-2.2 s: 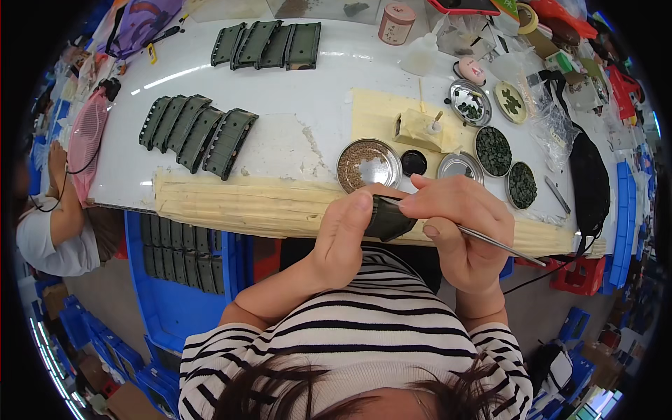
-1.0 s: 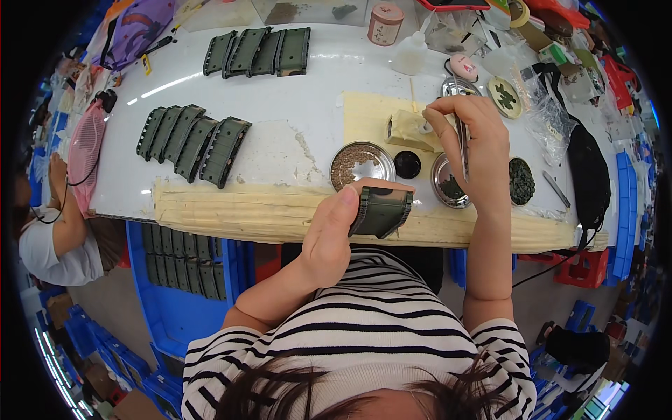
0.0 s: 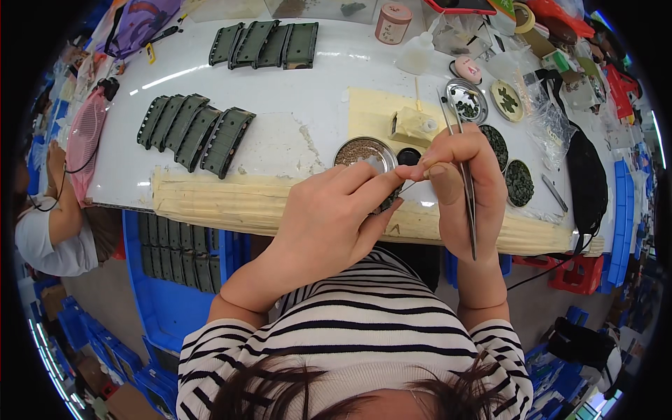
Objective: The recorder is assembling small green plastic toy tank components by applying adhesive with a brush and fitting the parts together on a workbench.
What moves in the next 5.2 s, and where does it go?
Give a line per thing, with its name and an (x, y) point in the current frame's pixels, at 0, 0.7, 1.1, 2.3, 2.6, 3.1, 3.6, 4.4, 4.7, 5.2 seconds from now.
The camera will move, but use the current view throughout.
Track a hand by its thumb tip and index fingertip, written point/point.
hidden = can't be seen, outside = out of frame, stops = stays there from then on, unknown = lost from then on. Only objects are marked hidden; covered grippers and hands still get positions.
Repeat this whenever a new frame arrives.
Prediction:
green camouflage curved tank panel: (386, 199) (360, 186) (257, 163) (220, 121) (220, 128) stops
green camouflage curved tank panel: (254, 43) (254, 43) (254, 43) (254, 43) (262, 39) (329, 110) (362, 209) (358, 174) (367, 170) (366, 170)
metal tweezers: (465, 178) (482, 152) (470, 143) (495, 182) (488, 184) (480, 199) (435, 215) (495, 187) (490, 188) (489, 188)
thin glue applicator brush: (412, 184) (446, 116) (433, 117) stops
left hand: (388, 202)/(394, 179) (374, 189)/(378, 162) (286, 166)/(264, 143) (233, 125)/(209, 104) (272, 41)/(246, 39) (318, 133)/(303, 95) (358, 246)/(348, 154) (344, 171)/(354, 142) (355, 167)/(340, 122) (335, 161)/(355, 162)
right hand: (421, 165)/(428, 162) (457, 109)/(466, 110) (444, 118)/(451, 103) (475, 156)/(476, 146) (468, 164)/(470, 154) (434, 190)/(457, 182) (392, 219)/(423, 216) (470, 178)/(471, 174) stops

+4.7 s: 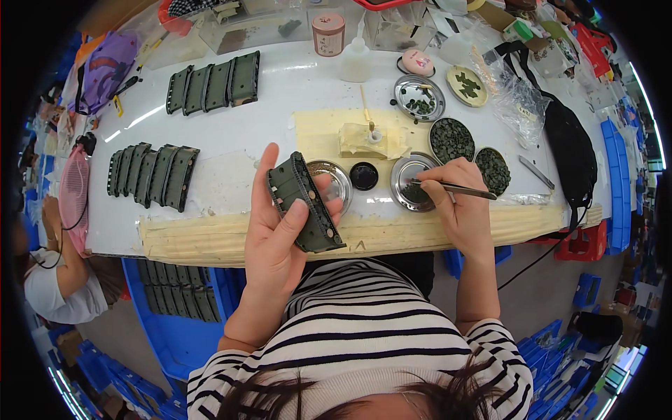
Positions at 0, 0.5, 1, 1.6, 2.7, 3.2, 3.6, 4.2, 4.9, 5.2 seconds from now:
green camouflage curved tank panel: (304, 204) (300, 205) (313, 214) (312, 215) (335, 215) (332, 217) (334, 218) (298, 194) (276, 202) (271, 200)
metal tweezers: (454, 188) (453, 188) (455, 178) (453, 178) (402, 270) (401, 268) (401, 265) (450, 200) (422, 184) (417, 183)
left hand: (295, 201)/(280, 154) (276, 199)/(296, 194) (303, 208)/(319, 216) (304, 206)/(320, 217) (327, 190)/(348, 204) (325, 191)/(347, 205) (327, 193)/(349, 208) (309, 200)/(285, 148) (282, 196)/(281, 161) (274, 191)/(273, 161)
right hand: (423, 185)/(428, 179) (425, 183)/(427, 179) (431, 173)/(432, 173) (429, 177)/(426, 175) (359, 254)/(355, 223) (360, 252)/(352, 221) (356, 262)/(354, 223) (420, 185)/(399, 184) (386, 174)/(385, 175) (383, 175)/(384, 174)

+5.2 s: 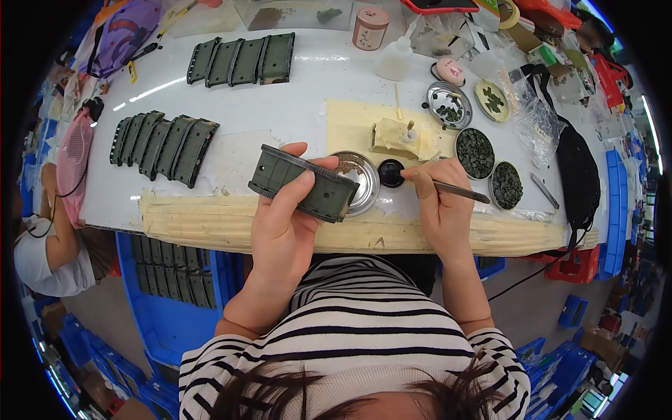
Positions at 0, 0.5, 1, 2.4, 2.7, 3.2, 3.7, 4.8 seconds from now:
green camouflage curved tank panel: (304, 184) (324, 181) (331, 185) (331, 187) (335, 185) (306, 170) (303, 177) (270, 208)
metal tweezers: (443, 187) (471, 220) (456, 216) (447, 223) (459, 229) (552, 35) (527, 7) (113, 90)
roll of masking tape: (507, 13) (507, 13) (507, 13) (507, 13) (507, 13) (507, 13) (512, 7) (109, 58)
left hand: (304, 175)/(303, 145) (313, 169)/(326, 150) (325, 171)/(332, 152) (326, 178)/(335, 155) (329, 175)/(339, 149) (295, 162)/(310, 130) (288, 174)/(304, 140) (252, 207)/(272, 171)
right hand: (412, 174)/(412, 174) (441, 205)/(421, 192) (420, 207)/(401, 192) (409, 211)/(396, 199) (433, 214)/(412, 200) (536, 35)/(532, 35) (515, 9)/(526, 12) (125, 76)/(123, 70)

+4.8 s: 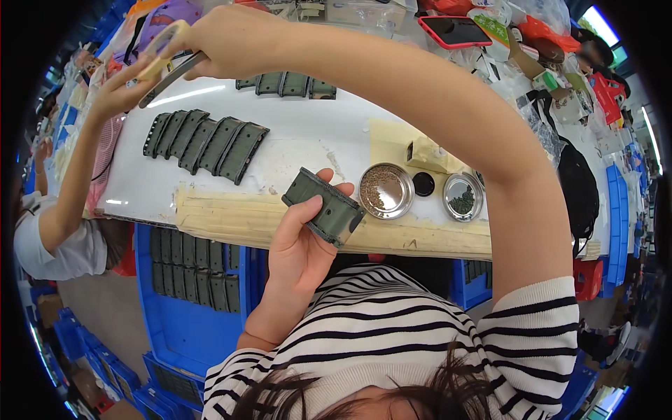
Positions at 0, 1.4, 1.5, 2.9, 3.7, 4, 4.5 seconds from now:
green camouflage curved tank panel: (323, 206) (394, 178) (392, 177) (389, 185) stops
metal tweezers: (171, 79) (473, 241) stops
left hand: (308, 203)/(326, 174) (386, 167)/(402, 145) (385, 167)/(400, 144) (380, 175)/(393, 154) (381, 174)/(400, 154) stops
right hand: (186, 68)/(182, 62) (435, 237)/(446, 212) (434, 236)/(446, 211) (434, 229)/(438, 214) (432, 243)/(440, 217) (431, 241)/(440, 216) (432, 237)/(439, 217)

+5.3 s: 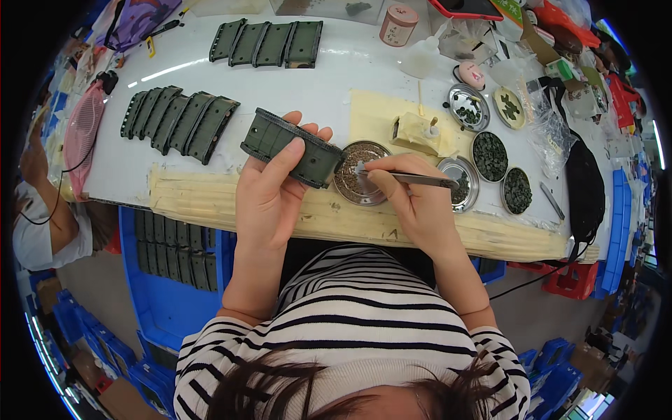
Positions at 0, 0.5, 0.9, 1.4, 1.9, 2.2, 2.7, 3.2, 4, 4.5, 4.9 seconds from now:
green camouflage curved tank panel: (292, 148) (297, 155) (373, 185) (379, 188) (379, 188) (378, 187) (377, 185) (338, 161) (346, 160) (353, 160) (353, 161)
metal tweezers: (410, 177) (416, 180) (451, 217) (433, 252) (431, 257) (429, 257) (488, 216) (460, 192) (472, 232) (453, 229) (450, 228)
left hand: (295, 142)/(291, 114) (291, 145)/(295, 125) (366, 156)/(378, 185) (365, 152)/(383, 182) (365, 154)/(384, 184) (369, 156)/(385, 186) (372, 167)/(380, 142) (348, 162)/(337, 118) (335, 151)/(350, 130) (342, 152)/(354, 132) (340, 152)/(356, 133)
right hand: (373, 179)/(376, 170) (377, 178)/(378, 166) (395, 218)/(400, 182) (386, 238)/(398, 198) (387, 234)/(396, 200) (385, 235)/(395, 200) (445, 200)/(440, 183) (431, 177)/(429, 172) (440, 218)/(428, 201) (418, 218)/(408, 202) (413, 218)/(406, 200)

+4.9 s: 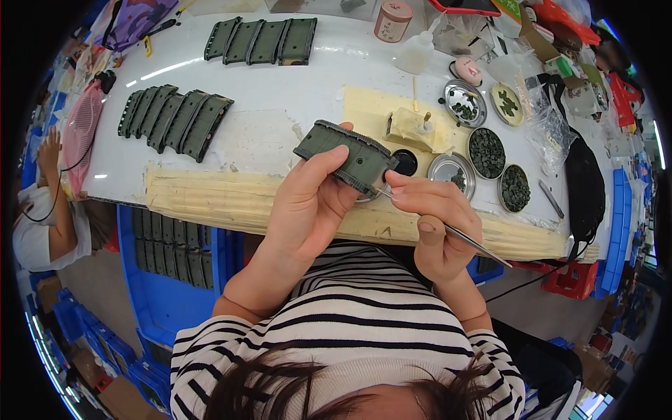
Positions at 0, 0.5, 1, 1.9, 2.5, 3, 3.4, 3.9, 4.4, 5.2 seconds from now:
green camouflage curved tank panel: (345, 157) (348, 160) (352, 163) (353, 163) (349, 146) (355, 144) (358, 150) (357, 160) (355, 164) (356, 166)
metal tweezers: (444, 226) (440, 239) (439, 252) (439, 251) (462, 247) (452, 254) (444, 252) (440, 255) stops
left hand: (332, 148)/(349, 130) (337, 151)/(353, 132) (339, 154)/(356, 131) (339, 153)/(359, 130) (287, 124)/(351, 126) (299, 118)/(369, 139) (301, 123)/(359, 145) (297, 129)/(346, 141) (300, 134)/(348, 144) (288, 138)/(349, 135)
right hand: (405, 214)/(398, 197) (399, 222)/(393, 204) (397, 233)/(396, 212) (397, 237)/(397, 214) (456, 269)/(430, 219) (408, 257)/(417, 215) (396, 225)/(399, 196) (401, 216)/(399, 193) (397, 219)/(399, 200) (391, 221)/(397, 204)

